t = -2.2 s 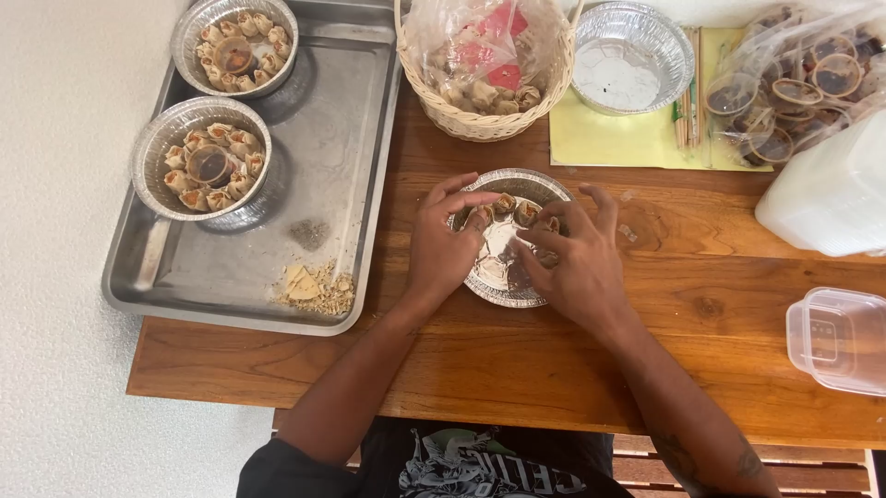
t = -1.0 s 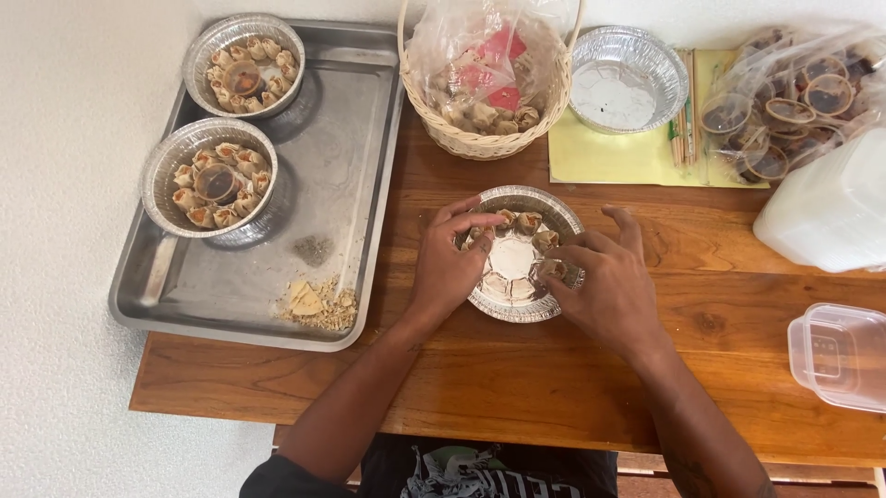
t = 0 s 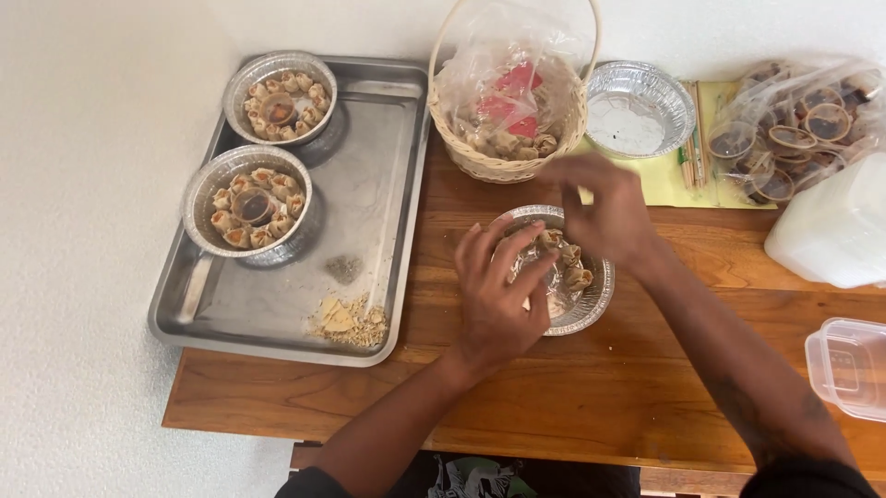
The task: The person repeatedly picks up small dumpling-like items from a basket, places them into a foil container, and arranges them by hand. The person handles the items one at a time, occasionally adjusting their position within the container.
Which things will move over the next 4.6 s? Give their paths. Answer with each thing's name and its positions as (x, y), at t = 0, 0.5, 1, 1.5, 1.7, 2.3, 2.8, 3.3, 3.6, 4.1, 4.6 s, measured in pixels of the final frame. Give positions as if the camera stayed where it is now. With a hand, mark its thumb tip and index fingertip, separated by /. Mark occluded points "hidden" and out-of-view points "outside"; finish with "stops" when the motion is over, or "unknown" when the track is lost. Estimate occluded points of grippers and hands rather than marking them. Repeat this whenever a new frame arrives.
pleated dumpling with orange topping: hidden hidden hidden (576, 157) (579, 231) (581, 265) (573, 266) (570, 270) (569, 274) (533, 238) (486, 213)
left hand: (529, 272)/(557, 261) (535, 280)/(558, 262) (536, 276)/(559, 271) (533, 270)/(561, 253) (542, 264)/(559, 231) (575, 282)/(570, 252) (565, 282)/(556, 249) (583, 293)/(570, 248) (585, 299)/(569, 256) (545, 255)/(522, 226) (503, 224)/(476, 200)
right hand: (565, 181)/(534, 176) (485, 115)/(492, 121) (487, 145)/(475, 133) (568, 161)/(582, 138) (582, 229)/(587, 206) (577, 287)/(585, 248) (586, 278)/(598, 260) (583, 277)/(588, 268) (589, 277)/(590, 276) (566, 267)/(569, 268) (327, 303)/(316, 310)

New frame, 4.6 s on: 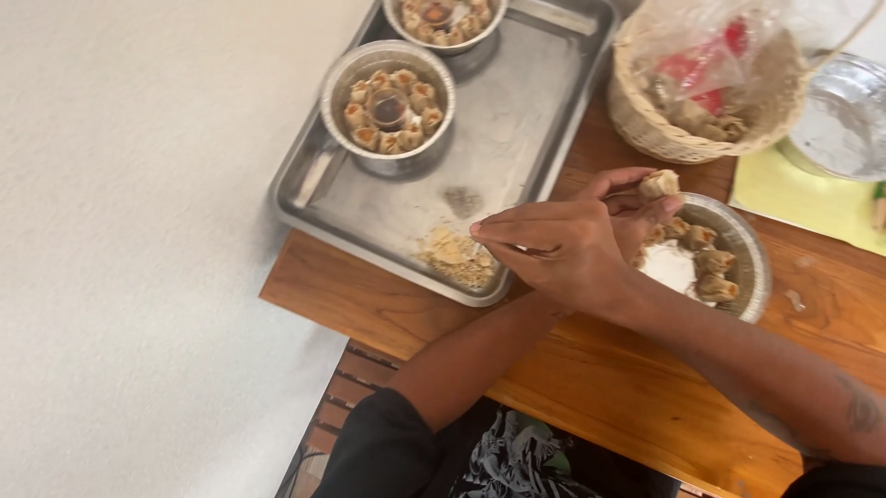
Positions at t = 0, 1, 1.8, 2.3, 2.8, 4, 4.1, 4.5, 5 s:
pleated dumpling with orange topping: (660, 184) hidden (729, 261) (743, 265) (750, 262) (749, 267) (751, 268) (759, 268) (759, 272)
left hand: (683, 202)/(649, 166) (655, 225)/(668, 182) (737, 294)/(738, 243) (742, 292)/(745, 242) (751, 293)/(742, 237) (758, 290)/(759, 247) (756, 291)/(760, 248) (762, 293)/(773, 251) (751, 284)/(759, 257)
right hand: (492, 230)/(482, 235) (608, 211)/(590, 213) (725, 286)/(744, 248) (750, 279)/(764, 245) (759, 281)/(771, 244) (764, 280)/(771, 252) (764, 279)/(771, 252) (767, 283)/(779, 249) (759, 281)/(771, 254)

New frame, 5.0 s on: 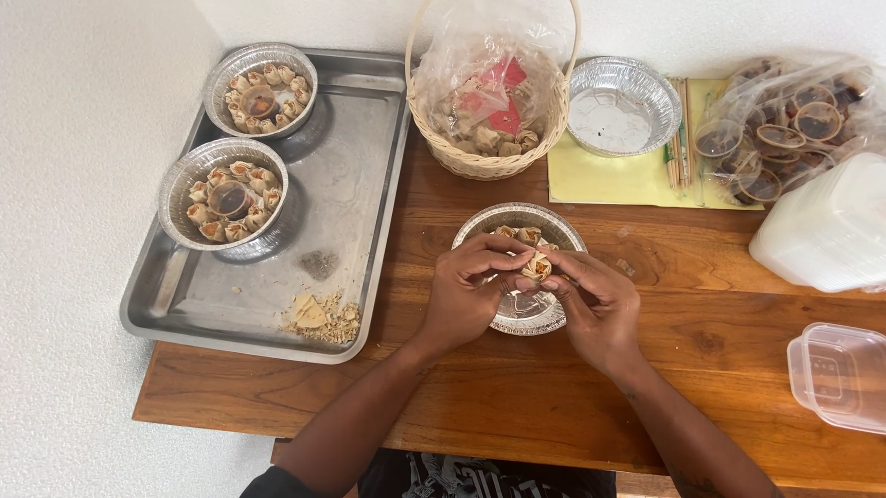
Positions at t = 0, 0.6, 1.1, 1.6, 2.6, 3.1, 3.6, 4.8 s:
pleated dumpling with orange topping: (537, 267) (533, 264) (528, 259) (519, 264) (536, 268) (543, 270) (545, 270) (534, 264)
right hand: (543, 273)/(541, 249) (548, 269)/(547, 242) (578, 280)/(585, 245) (751, 364)/(764, 344) (552, 272)/(550, 252) (538, 289)/(545, 249) (547, 289)/(548, 240) (552, 280)/(558, 259)

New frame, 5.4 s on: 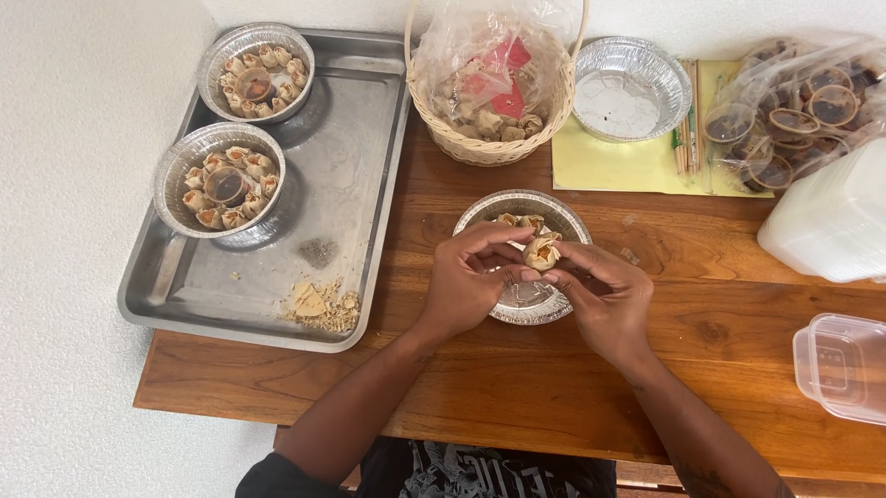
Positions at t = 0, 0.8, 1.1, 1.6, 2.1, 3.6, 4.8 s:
left hand: (539, 271)/(528, 230) (543, 276)/(530, 240) (546, 284)/(535, 241) (547, 283)/(527, 248) (544, 272)/(529, 250) (538, 266)/(536, 237) (537, 265)/(522, 234)

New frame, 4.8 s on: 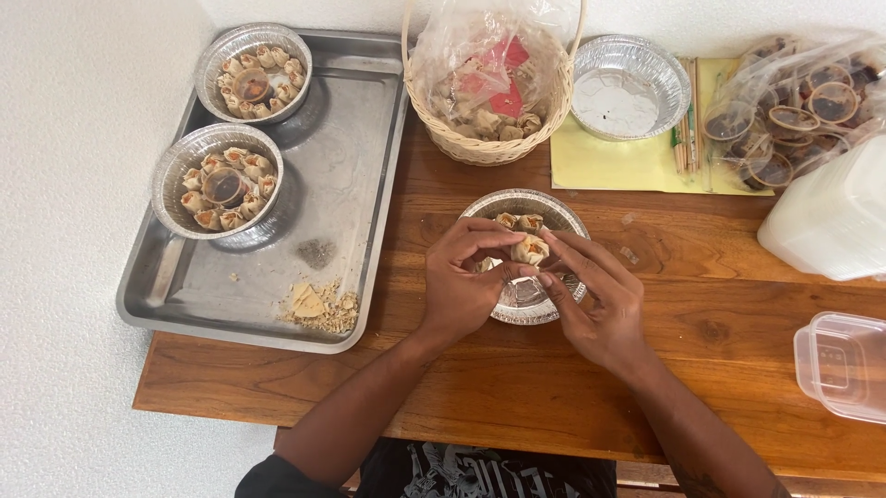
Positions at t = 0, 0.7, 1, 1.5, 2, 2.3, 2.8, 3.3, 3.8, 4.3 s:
pleated dumpling with orange topping: (529, 250) (552, 261) (548, 259) stops
left hand: (535, 264)/(520, 233) (534, 262)/(541, 233) (540, 271)/(536, 235) (539, 269)/(536, 233) (544, 278)/(539, 241) (543, 273)/(541, 241) (539, 270)/(537, 235) (542, 278)/(533, 227) (540, 274)/(526, 208) (542, 276)/(529, 211)

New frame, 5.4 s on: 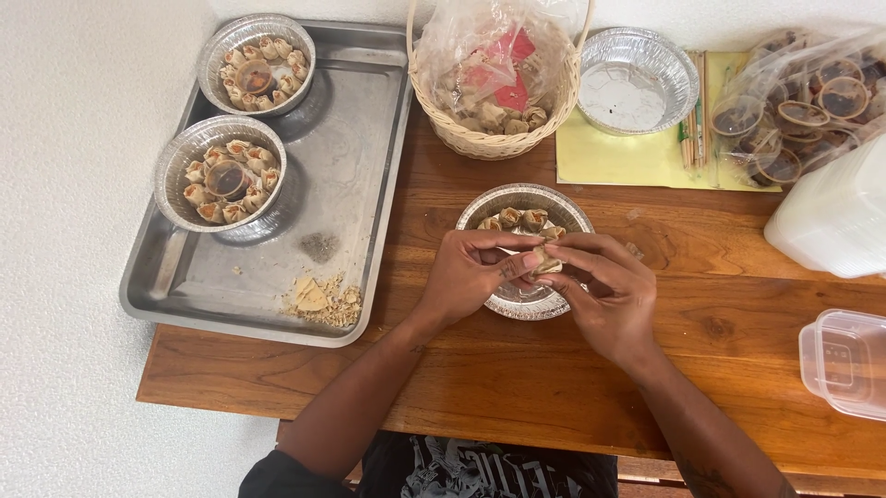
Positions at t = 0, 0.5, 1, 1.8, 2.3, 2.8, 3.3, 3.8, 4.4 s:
left hand: (541, 261)/(542, 238) (537, 264)/(533, 232) (542, 265)/(534, 219) (538, 254)/(536, 233) (536, 256)/(540, 228) (537, 262)/(538, 231) stops

